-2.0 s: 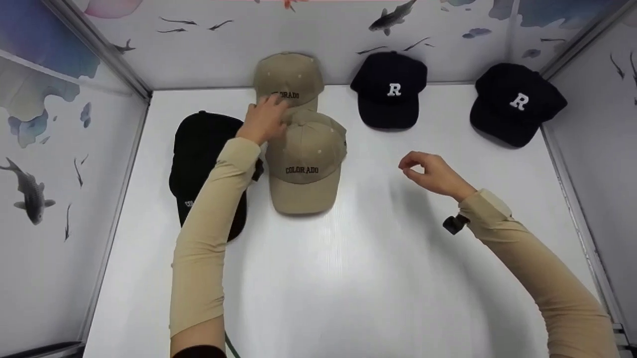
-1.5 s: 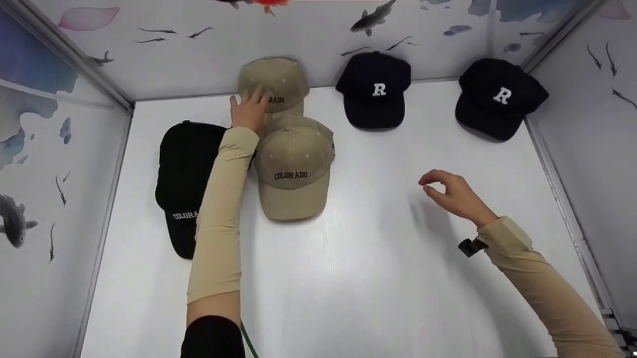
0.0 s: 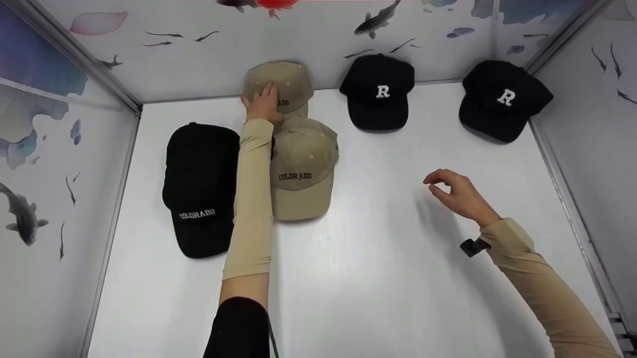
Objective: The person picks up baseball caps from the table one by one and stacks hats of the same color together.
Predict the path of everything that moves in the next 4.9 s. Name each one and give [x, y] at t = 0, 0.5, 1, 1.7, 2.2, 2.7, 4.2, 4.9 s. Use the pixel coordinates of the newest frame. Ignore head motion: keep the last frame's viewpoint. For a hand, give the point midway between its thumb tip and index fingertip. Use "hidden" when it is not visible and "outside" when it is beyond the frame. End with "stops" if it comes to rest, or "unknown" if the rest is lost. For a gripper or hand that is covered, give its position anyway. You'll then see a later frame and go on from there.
beige Colorado cap: [278, 91] [279, 89] [272, 98] [263, 107] [261, 110] [256, 87] [300, 185] [297, 184]
left hand: [285, 101] [286, 100] [278, 98] [270, 106] [263, 105] [256, 79] [314, 172] [313, 202]
right hand: [430, 186] [437, 188] [438, 190] [440, 192] [440, 188] [440, 187] [431, 196] [426, 201]

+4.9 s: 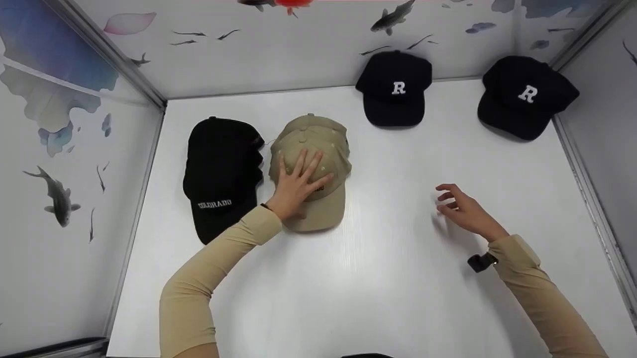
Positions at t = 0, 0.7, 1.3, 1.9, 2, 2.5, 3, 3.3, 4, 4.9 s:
navy cap with white R: [525, 96] [525, 96] [525, 96] [525, 96] [525, 96] [525, 96] [523, 94] [513, 107] [491, 137] [496, 133]
left hand: [326, 196] [325, 199] [332, 214] stops
right hand: [440, 198] [442, 197] [467, 178] [493, 155] [499, 153] [507, 152] [501, 147] [487, 156] [473, 149] [544, 119]

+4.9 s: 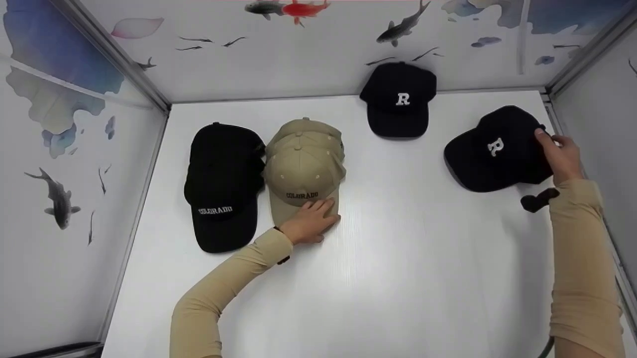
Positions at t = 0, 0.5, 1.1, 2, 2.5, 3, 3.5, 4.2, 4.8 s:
navy cap with white R: [500, 148] [492, 142] [456, 146] [402, 166] [401, 167] [402, 166] [386, 172] stops
left hand: [336, 228] [336, 228] [337, 229] [337, 229] [372, 218] [393, 207] [378, 211] [378, 216] [379, 216]
right hand: [548, 135] [522, 121] [470, 122] [445, 144] [441, 151] [452, 155] [438, 154] [428, 111] [405, 100]

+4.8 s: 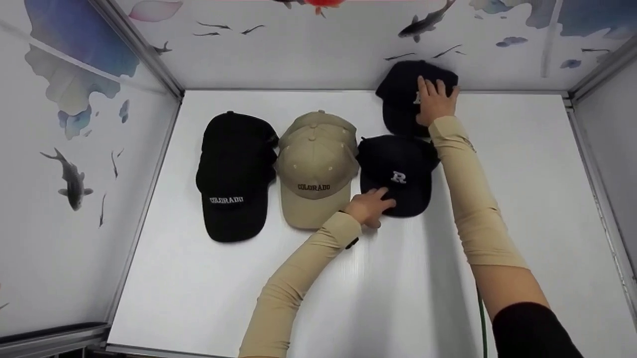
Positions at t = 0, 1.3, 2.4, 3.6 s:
navy cap with white R: [397, 175] [397, 175] [404, 153] [406, 126]
navy cap with white R: [414, 97] [429, 114] [470, 105] [406, 168]
left hand: [390, 215] [393, 216] [394, 198] [389, 217]
right hand: [423, 98] [447, 109] [483, 97] [423, 195]

